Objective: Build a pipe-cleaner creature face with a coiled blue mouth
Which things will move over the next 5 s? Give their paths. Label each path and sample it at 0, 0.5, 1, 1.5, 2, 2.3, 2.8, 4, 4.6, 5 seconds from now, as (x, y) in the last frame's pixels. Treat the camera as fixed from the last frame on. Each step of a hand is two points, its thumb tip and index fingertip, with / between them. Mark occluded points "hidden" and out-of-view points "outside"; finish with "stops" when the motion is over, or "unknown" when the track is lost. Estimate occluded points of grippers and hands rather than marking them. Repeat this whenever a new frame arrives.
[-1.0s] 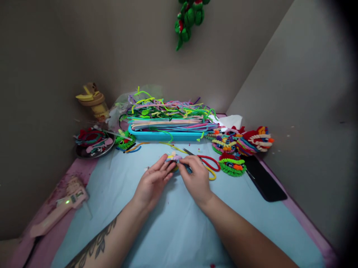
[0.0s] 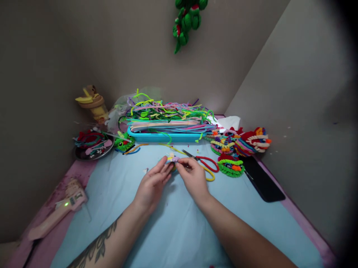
pastel pipe-cleaner creature face: (172, 159) (173, 159) (171, 159) (171, 159) (170, 160) (170, 161) (173, 159) (161, 154) (162, 153) (164, 156)
coiled blue pipe-cleaner mouth: hidden hidden hidden hidden hidden (180, 169) hidden (167, 161) (165, 163) (166, 168)
left hand: (166, 173)/(167, 158) (169, 175)/(169, 158) (170, 172)/(166, 157) (171, 173)/(166, 157) (170, 174)/(163, 157) (169, 171)/(164, 158) (171, 172)/(169, 161) (158, 163)/(149, 157) (151, 164)/(149, 147) (155, 166)/(151, 147)
right hand: (178, 164)/(177, 163) (178, 164)/(178, 163) (178, 164)/(176, 162) (179, 164)/(176, 163) (180, 166)/(174, 163) (178, 168)/(174, 163) (177, 166)/(174, 163) (179, 165)/(181, 163) (181, 162)/(182, 159) (185, 160)/(183, 157)

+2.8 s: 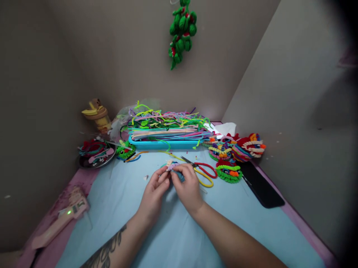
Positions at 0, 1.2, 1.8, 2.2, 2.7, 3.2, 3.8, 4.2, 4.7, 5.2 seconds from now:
pastel pipe-cleaner creature face: (171, 166) (160, 161) (161, 160) (163, 163) (167, 163) (170, 162) (168, 166) stops
coiled blue pipe-cleaner mouth: hidden (166, 168) (164, 170) (165, 174) (168, 175) (171, 173) (172, 177) stops
left hand: (169, 178)/(168, 168) (157, 170)/(149, 164) (151, 171)/(148, 155) (155, 173)/(151, 155) (159, 173)/(157, 156) (163, 176)/(159, 160) (166, 177)/(159, 162) (166, 177)/(159, 162) (165, 177)/(158, 160) (162, 174)/(156, 160)
right hand: (175, 173)/(172, 170) (177, 172)/(179, 169) (179, 168)/(180, 166) (182, 166)/(181, 164) (182, 167)/(181, 157) (182, 165)/(184, 159) (182, 167)/(182, 162) (181, 165)/(182, 160) (180, 168)/(182, 160) (179, 168)/(181, 161)

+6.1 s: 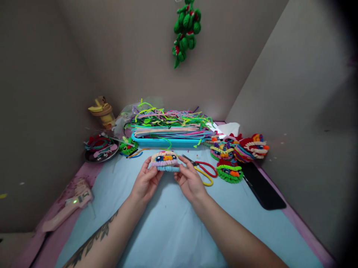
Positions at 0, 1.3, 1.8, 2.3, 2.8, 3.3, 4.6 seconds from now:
pastel pipe-cleaner creature face: (164, 159) (166, 160) (169, 161) (172, 162) (168, 163) (170, 171) (163, 183)
coiled blue pipe-cleaner mouth: (167, 169) (169, 169) (171, 171) (176, 171) (173, 171) (180, 171) (168, 175)
left hand: (159, 167)/(153, 157) (160, 168)/(159, 155) (163, 171)/(163, 158) (158, 166)/(163, 160) (166, 174)/(159, 156) (163, 177)/(163, 156) (164, 172)/(165, 164)
right hand: (179, 165)/(181, 158) (180, 164)/(182, 162) (182, 164)/(184, 161) (184, 159)/(184, 159) (181, 163)/(183, 161) (175, 179)/(179, 168) (169, 176)/(170, 175)

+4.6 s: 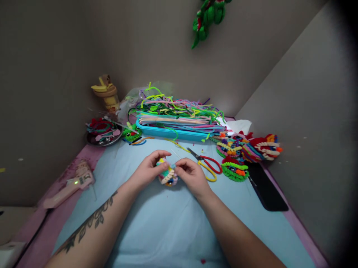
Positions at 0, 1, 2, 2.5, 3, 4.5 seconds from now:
pastel pipe-cleaner creature face: (167, 174) (164, 174) (166, 172) (167, 173) (166, 170) (164, 196)
left hand: (170, 163)/(170, 155) (168, 166)/(169, 156) (169, 167)/(169, 157) (169, 164)/(168, 156) (165, 156)/(163, 158) (168, 184)/(165, 176)
right hand: (174, 168)/(175, 167) (173, 172)/(169, 166) (174, 169)/(173, 167) (177, 167)/(176, 160) (177, 166)/(177, 162) (171, 190)/(169, 183)

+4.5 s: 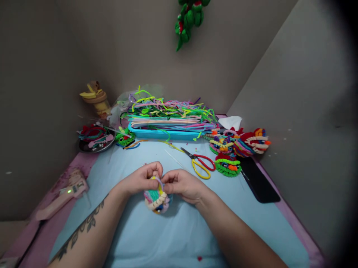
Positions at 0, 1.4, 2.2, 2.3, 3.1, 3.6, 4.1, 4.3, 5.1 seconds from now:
pastel pipe-cleaner creature face: (157, 198) (160, 190) (159, 191) (158, 191) (162, 153) (164, 155) (163, 153) (165, 151) (166, 153)
left hand: (159, 186)/(158, 178) (164, 181)/(161, 175) (164, 183)/(160, 178) (164, 181)/(160, 177) (152, 155)/(155, 147) (162, 165)/(158, 149) (162, 164)/(157, 149) (161, 165)/(157, 148) (161, 164)/(159, 153)
right hand: (162, 191)/(161, 185) (165, 176)/(168, 172) (162, 176)/(165, 174) (162, 177)/(164, 172) (176, 162)/(177, 150) (175, 159)/(179, 153) (177, 162)/(181, 150) (175, 163)/(181, 147) (180, 159)/(180, 155)

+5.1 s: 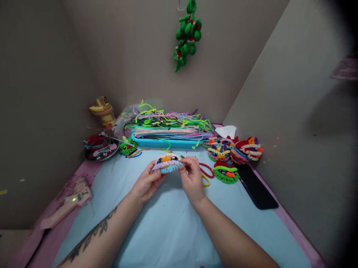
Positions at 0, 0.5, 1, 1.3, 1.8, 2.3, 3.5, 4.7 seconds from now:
coiled blue pipe-cleaner mouth: (170, 169) (169, 168) (171, 169) (166, 168) (164, 168) (164, 168) (163, 169) (160, 169)
left hand: (163, 171)/(161, 160) (162, 170)/(159, 158) (164, 172)/(161, 160) (165, 172)/(150, 152) (164, 169)/(149, 156) (165, 169)/(153, 157) stops
right hand: (180, 166)/(180, 162) (176, 168)/(178, 157) (179, 165)/(179, 157) (173, 168)/(176, 159) (170, 170)/(173, 161) (170, 170)/(172, 162) (170, 171)/(172, 163) (173, 168)/(174, 160)

